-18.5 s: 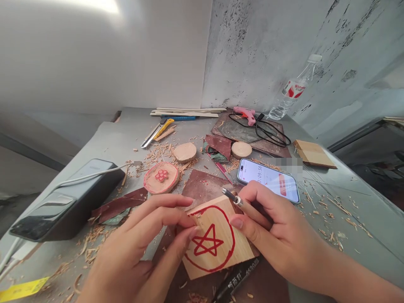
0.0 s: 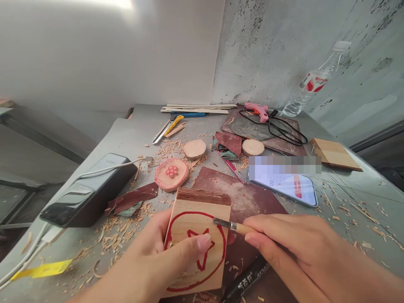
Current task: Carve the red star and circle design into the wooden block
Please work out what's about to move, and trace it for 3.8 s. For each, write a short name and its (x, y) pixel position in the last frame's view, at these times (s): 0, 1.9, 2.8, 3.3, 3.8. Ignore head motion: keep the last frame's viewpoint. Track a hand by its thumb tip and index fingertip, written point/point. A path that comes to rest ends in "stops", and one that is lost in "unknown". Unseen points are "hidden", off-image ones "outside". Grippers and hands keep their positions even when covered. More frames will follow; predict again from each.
wooden block with red star and circle: (198, 244) (193, 250) stops
wood-handled carving chisel: (246, 230) hidden (215, 228) (214, 226) (213, 224)
left hand: (220, 233)/(210, 223) (182, 275)/(186, 195) (178, 265)/(201, 202) (186, 277)/(197, 206) (178, 275)/(195, 202)

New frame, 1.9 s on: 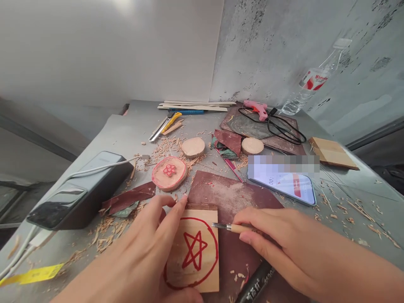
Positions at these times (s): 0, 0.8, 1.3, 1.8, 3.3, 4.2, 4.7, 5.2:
wood-handled carving chisel: hidden (214, 228) (214, 226) (213, 225) (207, 225) (212, 226) (208, 225) (204, 223)
left hand: (181, 276)/(184, 194) (176, 266)/(200, 201) (185, 278)/(195, 205) (177, 276)/(194, 202) (184, 272)/(196, 205) (185, 275)/(193, 201) (177, 276)/(193, 200) (177, 275)/(196, 202)

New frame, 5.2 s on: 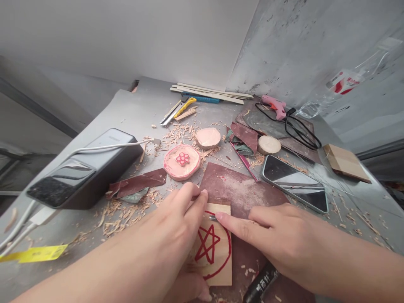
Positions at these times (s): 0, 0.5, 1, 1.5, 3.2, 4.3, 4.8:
wooden block with red star and circle: (206, 244) (205, 243) (206, 242) (205, 243) (206, 250) (211, 258) hidden
wood-handled carving chisel: (216, 219) (241, 222) (210, 216) hidden (226, 224) (256, 231) (249, 242)
left hand: (185, 267)/(207, 196) (190, 266)/(207, 194) (188, 266)/(206, 195) (189, 268)/(203, 195) (197, 263)/(206, 203) (249, 269)/(250, 281) unknown
right hand: (259, 238)/(217, 218) (247, 229)/(212, 214) (239, 227)/(206, 218) (237, 227)/(204, 216) (216, 234)/(200, 223) (256, 274)/(232, 226) (261, 299)/(229, 240)

